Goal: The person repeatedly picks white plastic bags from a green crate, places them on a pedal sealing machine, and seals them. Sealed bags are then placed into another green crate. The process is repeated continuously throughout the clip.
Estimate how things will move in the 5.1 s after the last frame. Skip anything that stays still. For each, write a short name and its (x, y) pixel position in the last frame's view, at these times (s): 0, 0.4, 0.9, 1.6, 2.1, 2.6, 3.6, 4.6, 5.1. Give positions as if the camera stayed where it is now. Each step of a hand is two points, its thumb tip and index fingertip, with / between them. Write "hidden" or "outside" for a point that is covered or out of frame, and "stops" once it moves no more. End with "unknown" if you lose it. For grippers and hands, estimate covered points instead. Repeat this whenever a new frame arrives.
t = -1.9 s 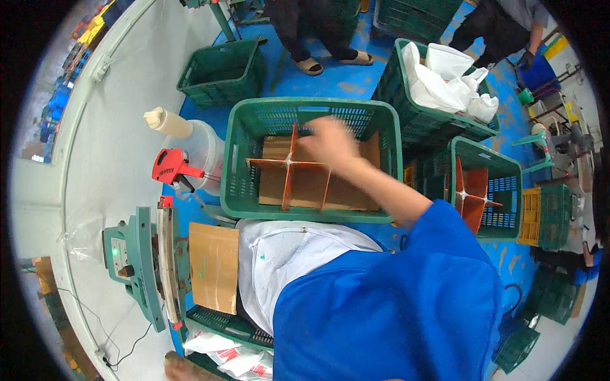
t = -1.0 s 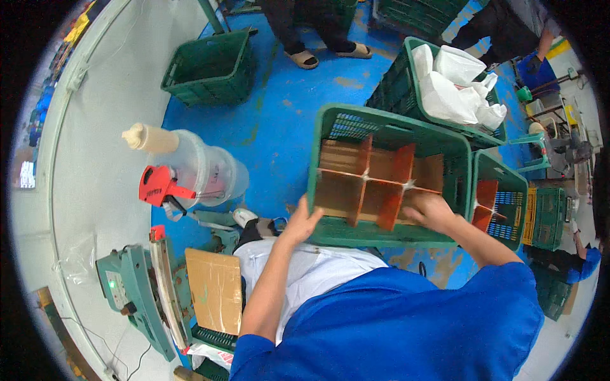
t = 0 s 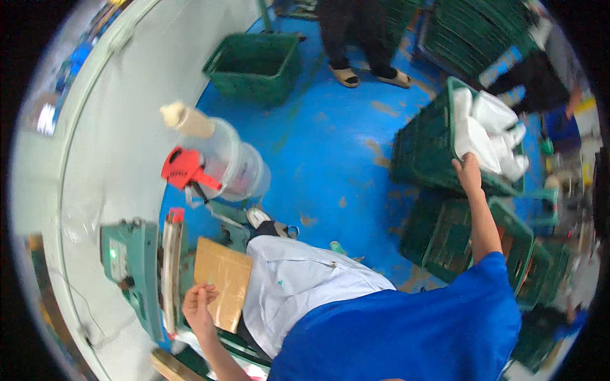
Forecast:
green crate of white bags: (472, 141) (457, 146) (416, 171) (304, 195) stops
white plastic bag with red print: (493, 112) (493, 112) (493, 112) (342, 145) (373, 123) (195, 135) (185, 243) (267, 252) (249, 239)
left hand: (201, 287)/(204, 284) (204, 339)/(207, 334) (197, 308)/(198, 302) (299, 166)/(303, 146) (290, 194)/(289, 190) unknown
right hand: (457, 162)/(465, 159) (446, 148)/(458, 155) (346, 194)/(367, 197) (335, 155)/(325, 128) (396, 140)/(390, 140) unknown

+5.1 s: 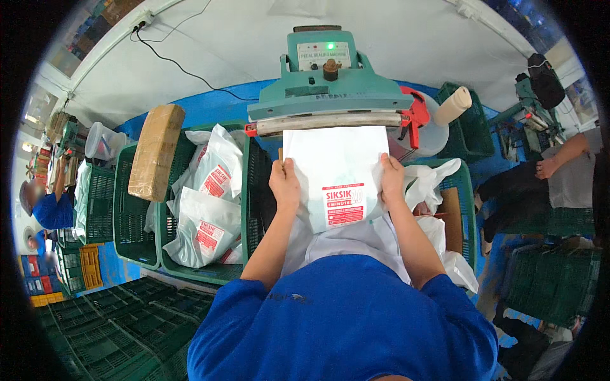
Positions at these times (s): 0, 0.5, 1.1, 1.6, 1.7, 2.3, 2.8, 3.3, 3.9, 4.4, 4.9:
white plastic bag with red print: (337, 177) (335, 166) (337, 112) (333, 122) (332, 120) (331, 132) (326, 130) (321, 136) (329, 127) (335, 150) (335, 147)
red label gun: (415, 110) (415, 110) (415, 110) (411, 106) (410, 110) (377, 183) (329, 172) (203, 157) (214, 152) stops
left hand: (290, 158)/(289, 168) (280, 136)/(283, 144) (271, 128)/(267, 129) (426, 149)/(421, 138) (412, 146)/(410, 132) (348, 249)/(367, 221) (296, 196)/(295, 173) (219, 173)/(211, 173) (293, 150)/(292, 147) (291, 165)/(290, 162) (282, 155)/(279, 156)
right hand: (383, 155)/(376, 161) (380, 134)/(372, 137) (394, 113)/(400, 108) (355, 131)/(343, 118) (356, 133)/(344, 120) (367, 123)/(350, 115) (369, 121)/(350, 113) (366, 118)/(354, 111) (386, 123)/(400, 118) (378, 150)/(373, 153) (374, 151)/(371, 155)

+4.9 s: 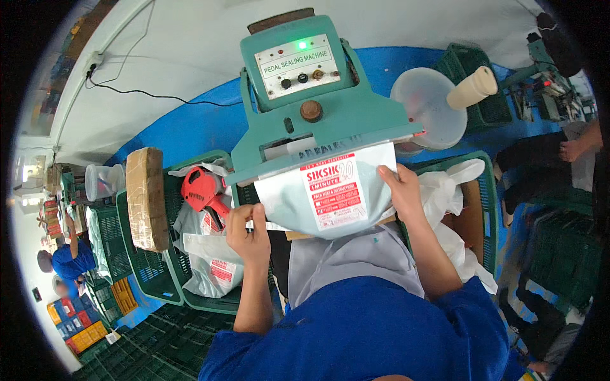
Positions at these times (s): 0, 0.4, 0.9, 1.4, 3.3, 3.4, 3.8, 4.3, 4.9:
white plastic bag with red print: (329, 192) (320, 173) (338, 170) (293, 222) (196, 243) stops
white plastic bag with red print: (448, 244) (448, 244) (448, 244) (448, 244) (499, 341) (471, 338) (335, 262) (326, 174) (334, 190)
left hand: (268, 207)/(265, 207) (398, 166)/(389, 137) (266, 158)/(257, 153) (250, 225)/(240, 210) unknown
right hand: (380, 170)/(378, 170) (389, 159)/(380, 163) (385, 160)/(382, 156) (346, 217)/(342, 211) unknown

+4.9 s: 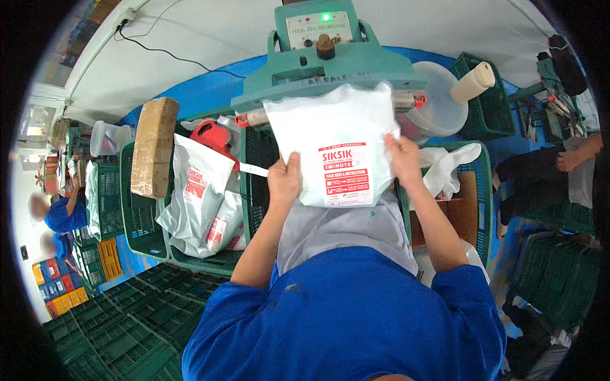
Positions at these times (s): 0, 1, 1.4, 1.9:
white plastic bag with red print: (337, 148) (339, 156) (348, 167) (341, 148)
left hand: (297, 156)/(297, 161) (285, 132)/(290, 147) (292, 139)/(296, 155) (283, 115)/(290, 123)
right hand: (381, 138)/(384, 152) (395, 107)/(392, 107) (413, 117)/(405, 116) (395, 105)/(388, 112)

